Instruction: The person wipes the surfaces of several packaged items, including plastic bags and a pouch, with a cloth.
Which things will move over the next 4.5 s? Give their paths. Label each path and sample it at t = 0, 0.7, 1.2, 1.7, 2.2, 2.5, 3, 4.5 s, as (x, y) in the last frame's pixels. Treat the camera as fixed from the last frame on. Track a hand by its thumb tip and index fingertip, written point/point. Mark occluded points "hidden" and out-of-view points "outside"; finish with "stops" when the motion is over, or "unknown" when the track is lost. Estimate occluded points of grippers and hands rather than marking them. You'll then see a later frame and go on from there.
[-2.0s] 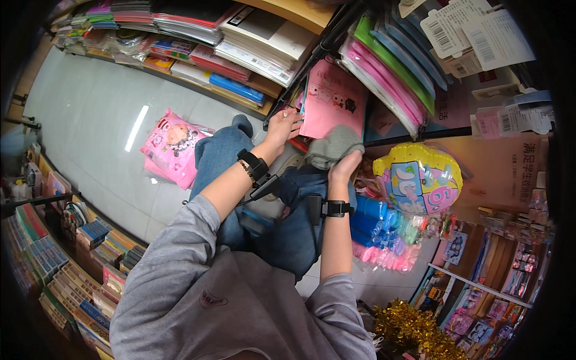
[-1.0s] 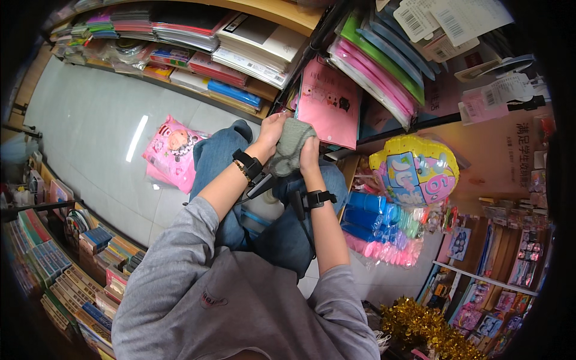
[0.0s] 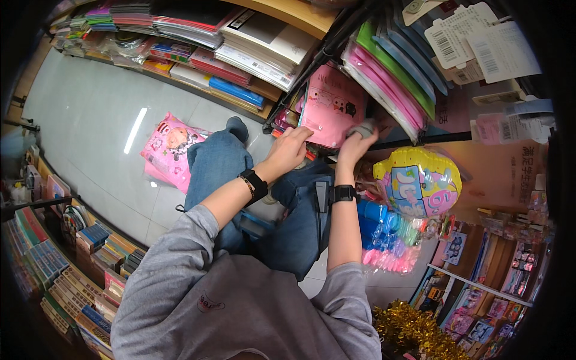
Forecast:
grey-green cloth: (362, 130) (335, 123) (349, 145) (345, 161) (339, 171) (332, 176) (318, 119) (330, 123)
left hand: (306, 144)/(312, 134) (302, 140)/(301, 130) (308, 130)/(304, 138) (310, 111)/(317, 112) (293, 120)/(302, 125) (299, 131)/(303, 134) (300, 137)/(308, 143) (299, 141)/(303, 139)
right hand: (361, 131)/(374, 126) (336, 135)/(342, 120) (353, 153)/(359, 142) (363, 149)/(353, 145) (353, 157)/(349, 154) (347, 163)/(351, 159) (322, 132)/(325, 114) (328, 134)/(331, 117)

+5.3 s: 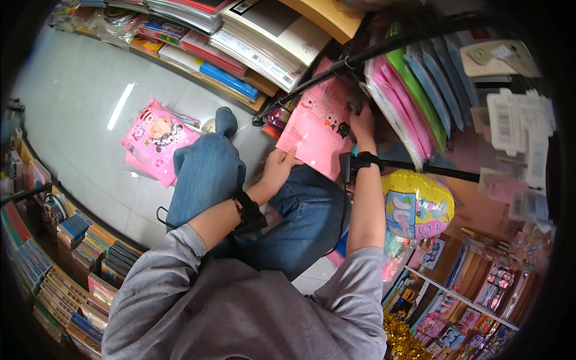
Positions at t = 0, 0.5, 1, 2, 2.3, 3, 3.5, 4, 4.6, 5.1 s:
grey-green cloth: (355, 103) (332, 145) (360, 109) (302, 136) (278, 128) (340, 154) (302, 145) (270, 140) (312, 149) (292, 153)
left hand: (294, 147)/(299, 151) (292, 143)/(295, 140) (295, 152)/(297, 160) (290, 143)/(295, 142) (289, 149)/(294, 143) (295, 149)/(301, 149) (289, 150)/(294, 147) (288, 152)/(291, 146) (299, 168)/(305, 148) (296, 168)/(303, 151)
right hand: (354, 108)/(362, 95) (331, 156)/(336, 141) (360, 113)/(367, 101) (304, 148)/(312, 130) (278, 138)/(280, 120) (350, 160)/(355, 151) (313, 144)/(314, 137) (274, 145)/(280, 133) (311, 157)/(320, 143) (295, 161)/(294, 149)

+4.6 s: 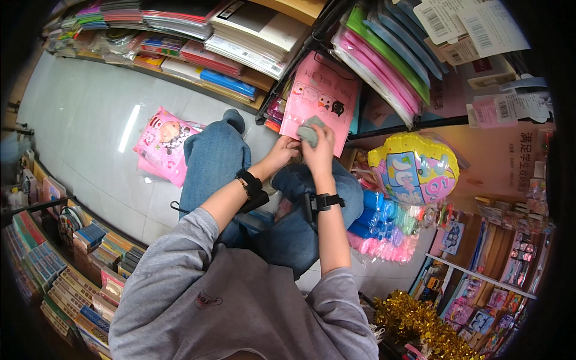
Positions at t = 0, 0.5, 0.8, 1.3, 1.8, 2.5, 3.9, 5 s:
grey-green cloth: (310, 131) (291, 136) (330, 148) (311, 134) (296, 133) (327, 133) (326, 146) (337, 153)
pink raincoat pouch with cartoon cats: (320, 102) (320, 102) (319, 100) (320, 101) (319, 100) (318, 101) (320, 98) (332, 109)
left hand: (300, 151)/(304, 132) (296, 151)/(302, 135) (292, 158)/(304, 134) (293, 157)/(304, 134) (294, 149)/(299, 138) (288, 128)/(298, 134) (299, 152)/(289, 125) (305, 145)/(313, 115)
right hand: (310, 139)/(316, 125) (294, 142)/(292, 132) (342, 140)/(343, 134) (301, 142)/(307, 128) (292, 145)/(291, 136) (318, 143)/(327, 122) (345, 134)/(339, 125) (345, 142)/(344, 130)

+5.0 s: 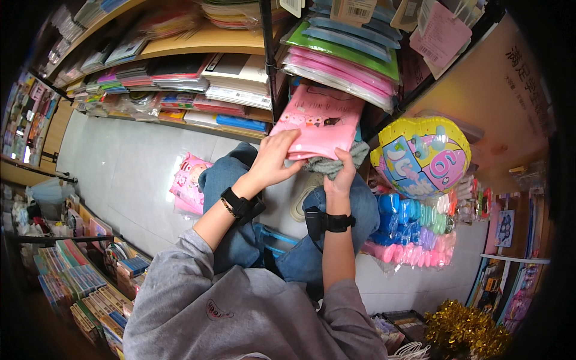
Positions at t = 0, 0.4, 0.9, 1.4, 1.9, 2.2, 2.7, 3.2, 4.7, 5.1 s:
grey-green cloth: (335, 162) (332, 177) (335, 175) (325, 180) (381, 257) (422, 307) (455, 259) (412, 214) (383, 203) (356, 264)
pink raincoat pouch with cartoon cats: (317, 121) (321, 133) (316, 153) (242, 173) (301, 213) (372, 255) (399, 244) (395, 235) stops
left hand: (299, 161)/(298, 131) (300, 168)/(308, 141) (282, 189)/(291, 162) (201, 189)/(213, 182) (238, 207)/(252, 205) (333, 246)/(342, 243) (378, 237)/(383, 240) (371, 217)/(382, 226) (362, 215)/(379, 224) (360, 214)/(379, 225)
right hand: (339, 150)/(338, 139) (331, 170)/(334, 145) (340, 151)/(338, 146) (327, 169)/(322, 160) (369, 257)/(375, 242) (413, 302)/(422, 291) (470, 262)/(472, 255) (410, 225)/(417, 211) (387, 219)/(387, 203) (356, 277)/(359, 261)

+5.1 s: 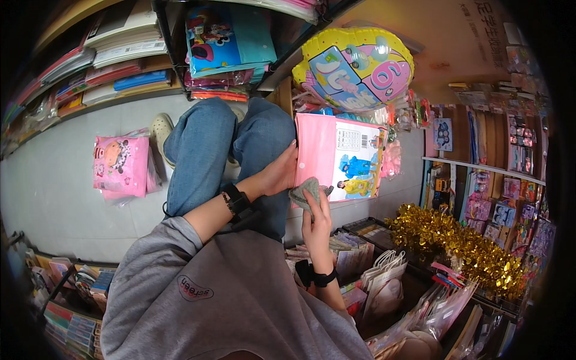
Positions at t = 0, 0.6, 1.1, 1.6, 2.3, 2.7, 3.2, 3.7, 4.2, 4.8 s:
grey-green cloth: (307, 193) (313, 200) (312, 169) (377, 189) (373, 186) (365, 168) (312, 156) (311, 131) (390, 147) (391, 178)
pink raincoat pouch with cartoon cats: (339, 157) (338, 160) (341, 159) (340, 160) (341, 160) (341, 160) (339, 157) (339, 161) (339, 161) (326, 165)
left hand: (296, 140)/(319, 147) (309, 160)/(311, 142) (310, 160)/(312, 146) (313, 162)/(313, 148) (312, 163)/(312, 147) (312, 163)/(312, 146) (295, 140)/(317, 150) (311, 166)/(312, 147) (314, 168)/(316, 150) (319, 174)/(320, 152)
right hand: (311, 207)/(309, 190) (314, 216)/(314, 201) (316, 187)/(314, 169) (372, 199)/(381, 186) (369, 200)/(377, 184) (360, 183)/(365, 167) (314, 175)/(311, 155) (323, 154)/(313, 134) (388, 165)/(392, 147) (390, 188)/(396, 174)

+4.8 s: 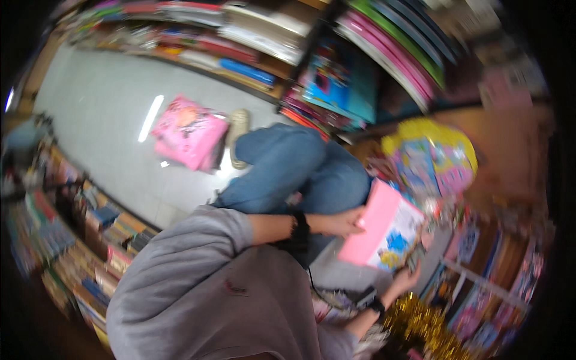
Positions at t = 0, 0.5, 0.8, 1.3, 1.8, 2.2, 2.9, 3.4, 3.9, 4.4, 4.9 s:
grey-green cloth: (413, 261) (399, 220) (324, 170) (314, 162) (317, 164) (314, 162) (334, 174) (334, 174) (349, 225) (357, 261) (362, 286)
pink raincoat pouch with cartoon cats: (383, 227) (193, 144) (132, 132) (180, 127) (184, 131) stops
blue Mickey Mouse pouch: (340, 83) (340, 83) (340, 83) (340, 83) (340, 83) (340, 83) (346, 87) (363, 115) (328, 227) (387, 304) (398, 238)
left hand: (366, 232)/(373, 215) (183, 168)/(187, 120) (129, 137)/(124, 118) (194, 142)/(200, 125) (214, 165)/(214, 156) (267, 111)/(259, 113) (323, 83)/(325, 84) (330, 93)/(342, 88) (225, 258)/(246, 227) (337, 309)/(333, 298) (378, 231)/(373, 226)
right hand: (409, 269)/(419, 260) (404, 242)/(414, 222) (348, 180)/(350, 155) (332, 170)/(331, 149) (339, 174)/(337, 152) (332, 171)/(329, 149) (347, 184)/(347, 163) (352, 179)/(351, 149) (333, 249)/(331, 230) (369, 306)/(373, 290) (378, 286)/(384, 275)

